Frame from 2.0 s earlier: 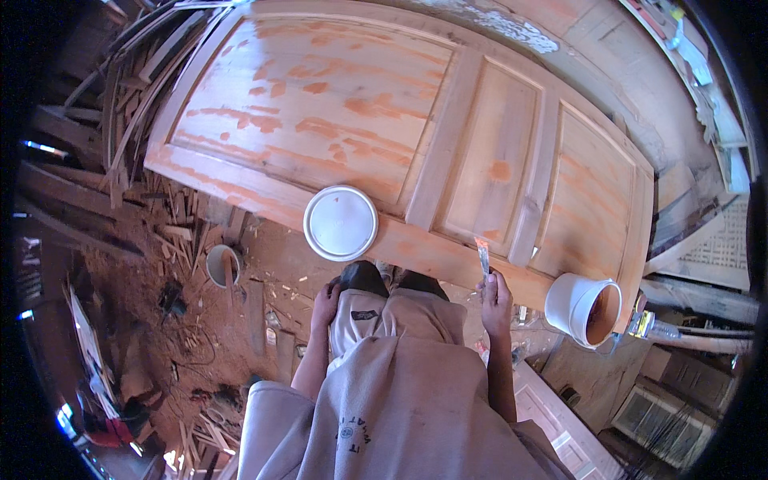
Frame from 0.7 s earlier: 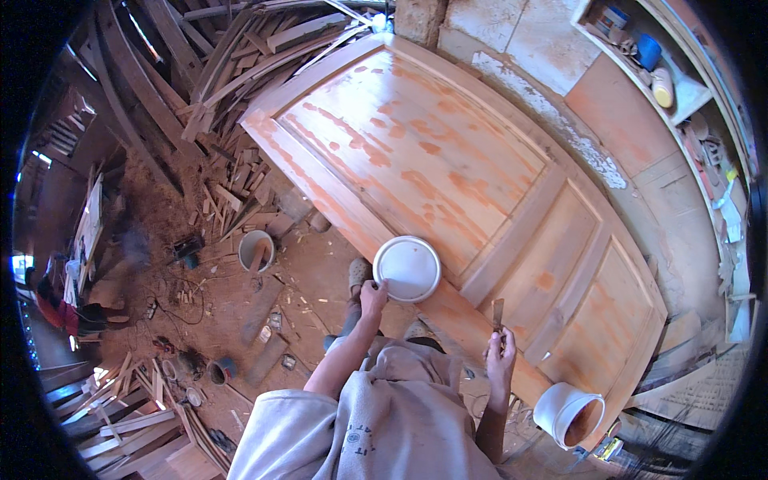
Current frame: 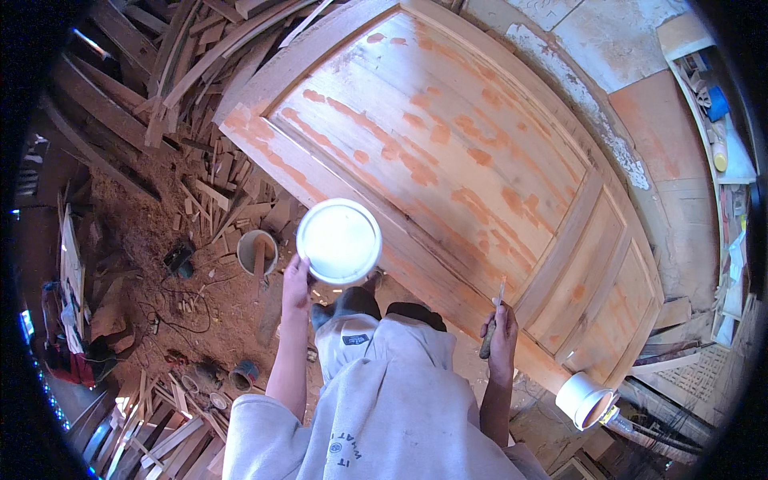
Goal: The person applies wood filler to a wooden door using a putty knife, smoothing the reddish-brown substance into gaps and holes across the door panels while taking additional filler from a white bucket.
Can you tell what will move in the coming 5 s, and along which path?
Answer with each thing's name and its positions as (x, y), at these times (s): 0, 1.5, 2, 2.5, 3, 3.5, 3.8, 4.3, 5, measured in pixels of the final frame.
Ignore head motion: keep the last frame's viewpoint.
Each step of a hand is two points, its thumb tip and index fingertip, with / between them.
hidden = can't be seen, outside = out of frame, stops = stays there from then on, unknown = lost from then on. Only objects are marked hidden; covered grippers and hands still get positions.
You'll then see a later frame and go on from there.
white round bucket lid: (340, 241) (317, 164) (318, 164) (319, 163) (316, 166) (319, 163) stops
putty knife: (493, 322) (460, 227) (461, 226) (467, 227) (475, 252) (474, 225) (457, 222) (459, 220) (454, 236)
left hand: (305, 257)/(310, 250) (334, 177)/(315, 164) (337, 176)/(316, 163) stops
right hand: (501, 307)/(492, 302) (450, 238)/(466, 224) (450, 240)/(465, 224) (470, 233)/(465, 213) (480, 258)/(473, 244) (469, 231)/(481, 224) (449, 235)/(463, 220) (450, 232)/(463, 216) (457, 247)/(449, 230)

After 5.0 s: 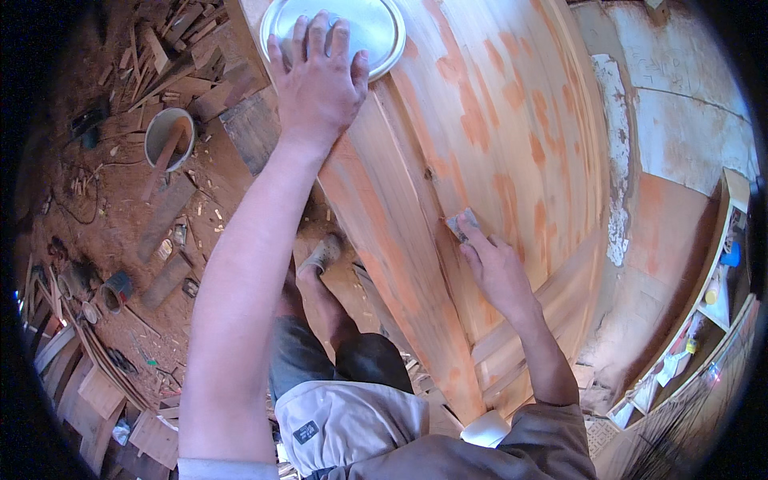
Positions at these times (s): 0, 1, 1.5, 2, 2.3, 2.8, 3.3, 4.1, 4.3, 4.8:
putty knife: (468, 233) (493, 224) (479, 218) (516, 211) (464, 223) (515, 296) (509, 269) (482, 165) (469, 158) (462, 152)
right hand: (467, 250)/(464, 221) (490, 228)/(498, 224) (463, 229)/(480, 216) (517, 214)/(519, 190) (471, 239)/(464, 207) (505, 300)/(501, 276) (499, 251)/(498, 232) (461, 166)/(486, 165) (447, 162)/(477, 155) (441, 162)/(470, 151)

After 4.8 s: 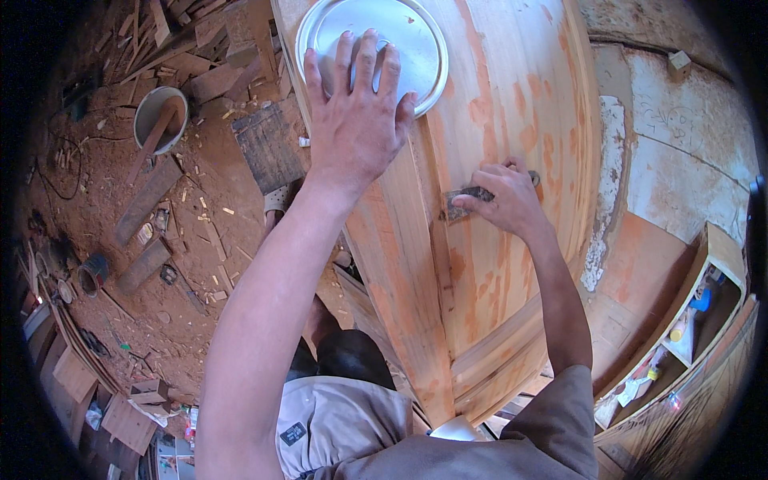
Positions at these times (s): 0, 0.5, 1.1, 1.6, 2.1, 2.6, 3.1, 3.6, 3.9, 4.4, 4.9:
white round bucket lid: (375, 53) (374, 51) (374, 51) (374, 51) (403, 59) (390, 53) (397, 60) (393, 57) (387, 55) (385, 57) (380, 55)
putty knife: (476, 194) (518, 182) (465, 212) (509, 304) (475, 316) (476, 332) (452, 352) (412, 336) (411, 331) (419, 327) (445, 318)
right hand: (456, 202)/(483, 193) (507, 183)/(520, 180) (464, 231)/(463, 204) (516, 283)/(503, 268) (497, 310)/(467, 298) (497, 328)/(471, 314) (468, 346)/(447, 344) (417, 327)/(409, 319) (420, 318)/(411, 312) (436, 306)/(424, 295) (453, 287)/(445, 283)

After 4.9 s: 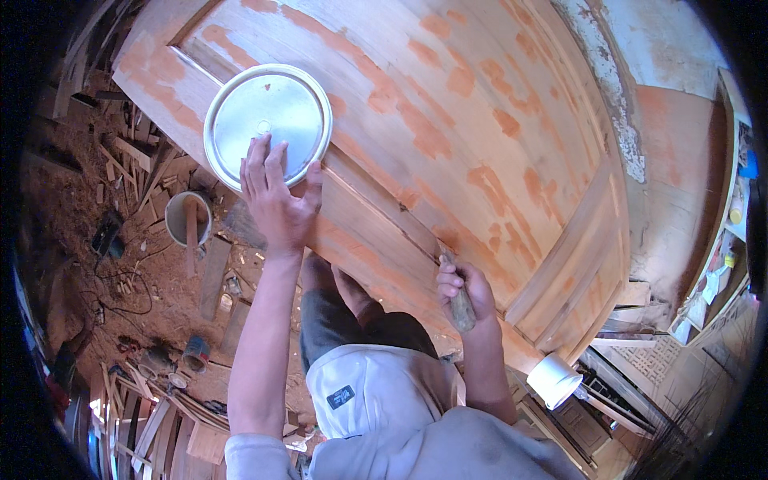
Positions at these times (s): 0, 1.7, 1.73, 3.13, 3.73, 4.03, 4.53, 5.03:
white round bucket lid: (268, 128) (267, 136) (268, 137) (270, 141) (286, 155) (279, 149) (296, 155) (301, 158)
putty knife: (456, 288) (499, 236) (498, 238) (468, 238) (480, 248) (524, 290) (492, 266) (480, 252)
right hand: (455, 257)/(445, 257) (485, 241)/(501, 233) (482, 244)/(499, 235) (478, 253)/(462, 226) (483, 267)/(468, 242) (508, 279)/(501, 257) (489, 268)/(483, 253) (488, 257)/(490, 250)

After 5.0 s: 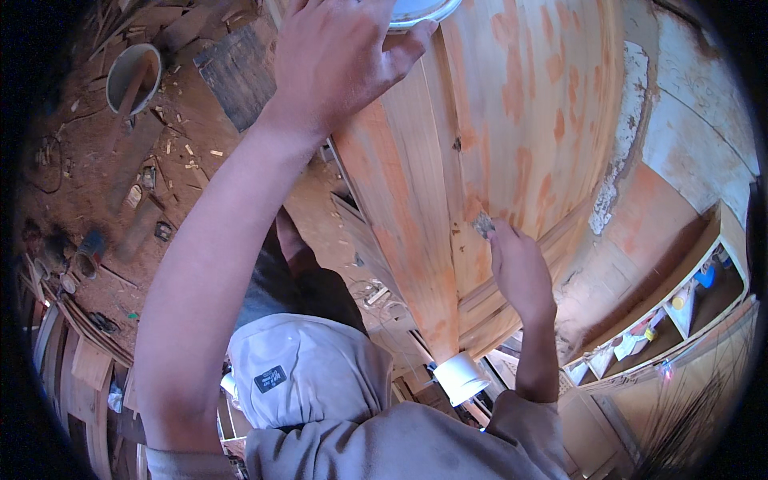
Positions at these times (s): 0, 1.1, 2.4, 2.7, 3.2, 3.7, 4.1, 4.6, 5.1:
white round bucket lid: (410, 7) outside (408, 4) outside outside outside outside outside outside
putty knife: (488, 230) (496, 233) (498, 220) (518, 194) (505, 151) (506, 137) (494, 134) (536, 129) (503, 144)
right hand: (498, 239)/(497, 232) (496, 233)/(504, 233) (480, 226)/(495, 218) (503, 212)/(514, 176) (501, 151)/(521, 155) (493, 137)/(520, 141) (476, 140)/(505, 137) (524, 131)/(545, 130) (510, 160)/(484, 130)

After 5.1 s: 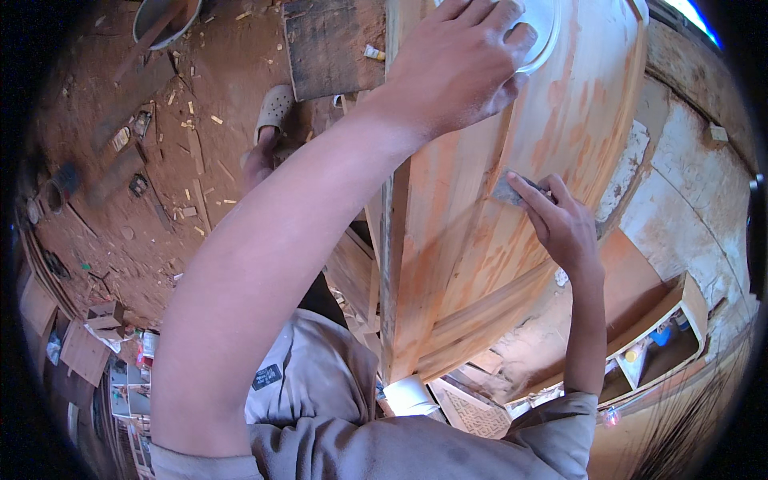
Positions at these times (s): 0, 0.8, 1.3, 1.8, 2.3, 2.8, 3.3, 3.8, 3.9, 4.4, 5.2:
white round bucket lid: (518, 19) (503, 3) outside (504, 3) (499, 6) outside (505, 0) (512, 3) (513, 5) (512, 2) hidden
putty knife: (526, 192) (540, 205) (531, 197) (522, 199) (546, 232) (495, 254) (430, 257) (426, 218) (429, 214) (431, 224) (457, 209)
left hand: (512, 76)/(526, 28) (520, 78)/(528, 39) (522, 80)/(524, 39) (514, 86)/(531, 35) (523, 82)/(521, 37) (511, 76)/(513, 32) (495, 71)/(503, 27) (483, 72)/(495, 20) (485, 69)/(494, 20) (478, 66)/(493, 15) unknown
right hand: (527, 207)/(514, 176) (547, 225)/(523, 181) (526, 214)/(504, 182) (530, 218)/(508, 176) (538, 240)/(545, 206) (499, 236)/(484, 242) (453, 232)/(443, 226) (445, 206)/(437, 197) (446, 205)/(437, 197) (448, 212)/(434, 205) (445, 202)/(469, 203)

